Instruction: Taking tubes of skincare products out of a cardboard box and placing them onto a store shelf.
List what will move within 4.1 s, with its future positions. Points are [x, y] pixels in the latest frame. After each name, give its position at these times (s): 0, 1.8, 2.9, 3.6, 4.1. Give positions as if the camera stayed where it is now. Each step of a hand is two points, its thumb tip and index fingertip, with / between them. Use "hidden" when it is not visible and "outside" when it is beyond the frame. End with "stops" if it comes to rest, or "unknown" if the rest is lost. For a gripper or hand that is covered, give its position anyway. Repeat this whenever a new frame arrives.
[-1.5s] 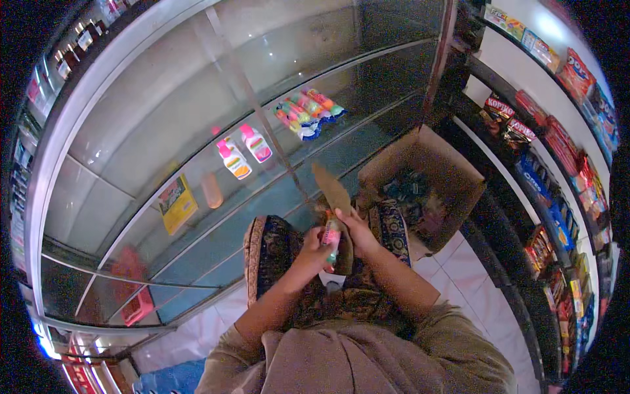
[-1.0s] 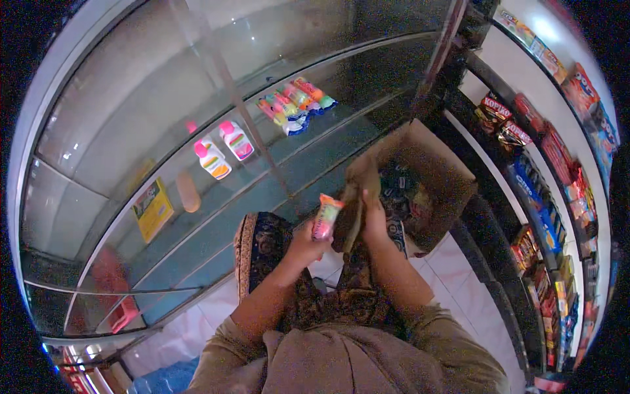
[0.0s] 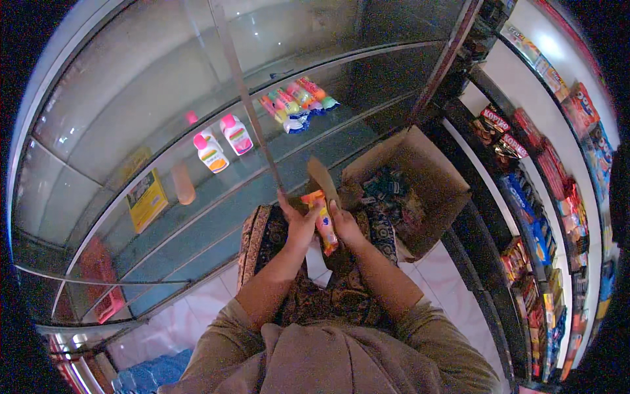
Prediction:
brown wiping cloth: [327, 189] [343, 196] [350, 198] [371, 199] [342, 188]
short orange pack of coloured balls: [323, 222] [319, 204] [325, 196] [334, 208] [325, 222]
left hand: [316, 202]/[295, 191] [313, 201]/[303, 193] [319, 209]/[322, 202] [321, 214]/[326, 212] [320, 222]/[318, 218]
right hand: [334, 202]/[328, 212] [345, 195]/[338, 211] [357, 196]/[354, 196] [395, 183]/[383, 186] [341, 193]/[342, 196]

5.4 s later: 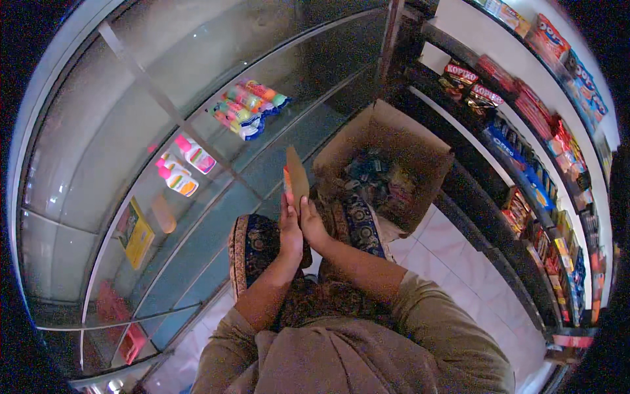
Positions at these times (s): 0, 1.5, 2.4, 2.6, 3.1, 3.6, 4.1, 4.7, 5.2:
brown wiping cloth: [298, 182] [396, 199] [306, 195] [300, 202] [312, 183] [273, 188] [284, 189] [298, 188] [306, 202]
short blue-ended pack of coloured balls: [239, 116] [242, 115] [299, 191] [296, 198] [279, 204] [259, 197] [265, 194] [275, 200] [289, 188]
left hand: [289, 206]/[291, 198] [249, 119]/[241, 103] [292, 219]/[301, 199] [296, 213]/[279, 191] [282, 208]/[287, 208] [259, 193]/[269, 196] [265, 192]/[266, 195] [257, 176]/[266, 171] [271, 184]/[282, 172]
right hand: [305, 200]/[301, 204] [404, 181]/[408, 177] [317, 157]/[302, 163] [318, 164]/[308, 173] [331, 162]/[311, 168] [271, 208]/[268, 203] [283, 204]/[279, 202] [303, 181]/[297, 195] [316, 167]/[316, 172]

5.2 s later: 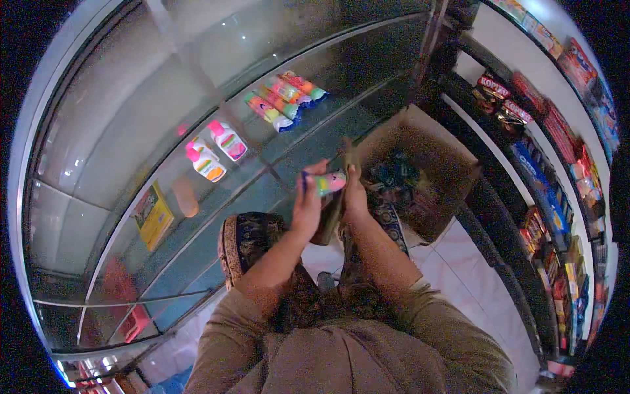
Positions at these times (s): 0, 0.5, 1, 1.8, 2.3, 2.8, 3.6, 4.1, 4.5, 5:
brown wiping cloth: [337, 200] [402, 191] [414, 203] [418, 162] [362, 166] [356, 155] [365, 169] [355, 173] [359, 164] [371, 174]
short blue-ended pack of coloured balls: [326, 183] [397, 163] hidden hidden hidden hidden hidden hidden hidden hidden
short orange pack of coloured balls: [283, 92] [283, 92] [283, 92] [315, 106] [341, 166] [337, 192] [335, 183] [332, 179] [332, 184] [343, 193]
left hand: [308, 177]/[319, 167] [331, 162]/[326, 149] [307, 108]/[292, 92] [333, 131]/[322, 114] [344, 187]/[330, 164] [338, 225]/[330, 198] [327, 209]/[319, 180] [317, 183]/[318, 191] [325, 194]/[318, 189] [334, 202]/[323, 195]
right hand: [352, 166]/[349, 171] [423, 160]/[415, 163] [424, 170]/[420, 172] [419, 156]/[418, 157] [378, 157]/[350, 154] [350, 161]/[348, 163] [365, 164]/[344, 165] [371, 164]/[346, 163] [364, 160]/[343, 161] [377, 153]/[379, 167]

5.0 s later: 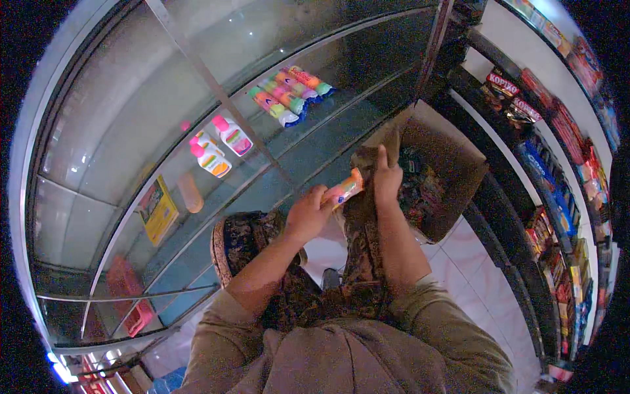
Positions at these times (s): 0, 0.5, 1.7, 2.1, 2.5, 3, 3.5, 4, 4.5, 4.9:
brown wiping cloth: [372, 169] [344, 158] [360, 166] [419, 193] [422, 194] [426, 196] [376, 151] [370, 160] [342, 184] [356, 170]
short orange pack of coloured balls: [344, 190] [332, 200] [347, 155] [422, 174] hidden hidden hidden hidden hidden hidden
long Swallow pack of coloured balls: [274, 106] [274, 106] [274, 106] [274, 106] [274, 106] [271, 105] [311, 156] [342, 181] [319, 183] [342, 198]
left hand: [335, 199]/[324, 192] [326, 202]/[318, 197] [344, 168]/[341, 166] [342, 153]/[340, 149] [297, 118]/[280, 103] [287, 118]/[267, 105] [328, 183]/[306, 158] [338, 218]/[327, 179] [324, 214]/[311, 202] [338, 233]/[326, 213]
right hand: [378, 148]/[381, 162] [340, 161]/[346, 172] [371, 160]/[346, 179] [423, 174]/[434, 166] unknown

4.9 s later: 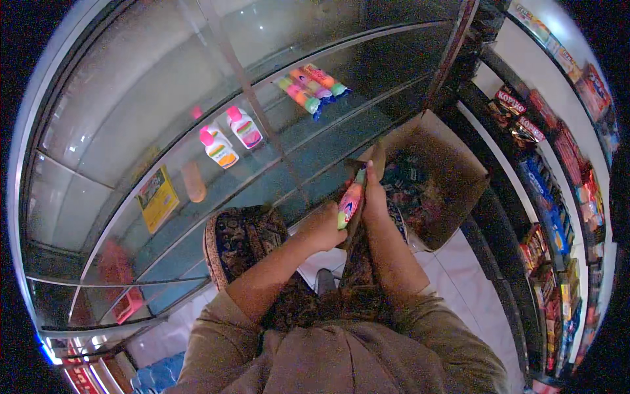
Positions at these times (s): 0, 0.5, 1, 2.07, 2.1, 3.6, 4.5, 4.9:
brown wiping cloth: [366, 172] [374, 171] [355, 186] [354, 192] [353, 192] [343, 193] [422, 208] [415, 221]
long Swallow pack of coloured balls: [351, 199] [351, 199] [341, 202] [340, 206] [340, 206] [343, 187] hidden hidden
left hand: [344, 234]/[333, 213] [338, 234]/[328, 213] [335, 234]/[327, 216] [342, 234]/[328, 220] [342, 235]/[329, 221] [337, 173]/[329, 170] [340, 151]/[335, 144] [330, 120]/[317, 91]
right hand: [371, 163]/[356, 175] [381, 160]/[366, 166] [353, 172]/[344, 182] [364, 162]/[354, 166] [363, 162]/[356, 163] [357, 166]/[334, 178] [423, 208]/[431, 197] [406, 218]/[407, 210]

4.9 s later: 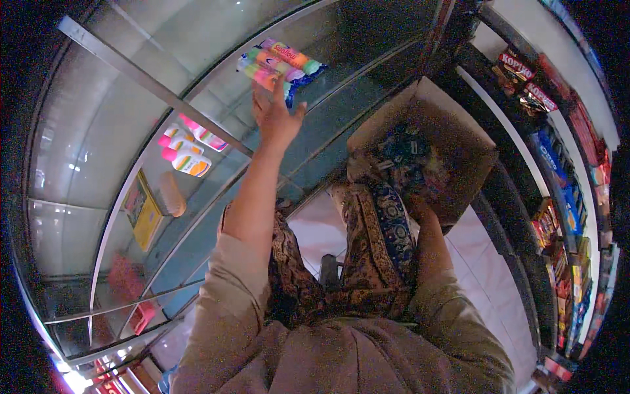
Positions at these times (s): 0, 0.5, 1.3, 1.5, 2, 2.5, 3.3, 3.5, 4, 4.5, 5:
brown wiping cloth: [417, 199] [420, 195] [331, 164] [338, 163] [355, 190] [328, 224] [324, 206] [333, 203] [338, 180] [313, 171] [433, 152]
long Swallow pack of coloured balls: [264, 78] [259, 86] [316, 211] [320, 211] [335, 199] [328, 186] [289, 204] [296, 206] [289, 195] [294, 197] [427, 144]
left hand: [304, 105]/[283, 75] [281, 97]/[262, 93] [313, 232]/[309, 201] [314, 247]/[313, 214] [312, 234]/[319, 203] [313, 225]/[318, 201] [265, 180]/[257, 169] [285, 197]/[267, 172] [273, 192]/[255, 169] [266, 179]/[259, 154] [284, 167]/[284, 152]
right hand: [407, 197]/[408, 188] [404, 197]/[406, 189] [337, 155]/[320, 166] [345, 149]/[329, 161] [383, 148]/[361, 143] [337, 167]/[325, 180] [312, 184]/[300, 202] [324, 173]/[310, 173] [336, 160]/[330, 168] [328, 179]/[315, 181] [427, 153]/[425, 150]

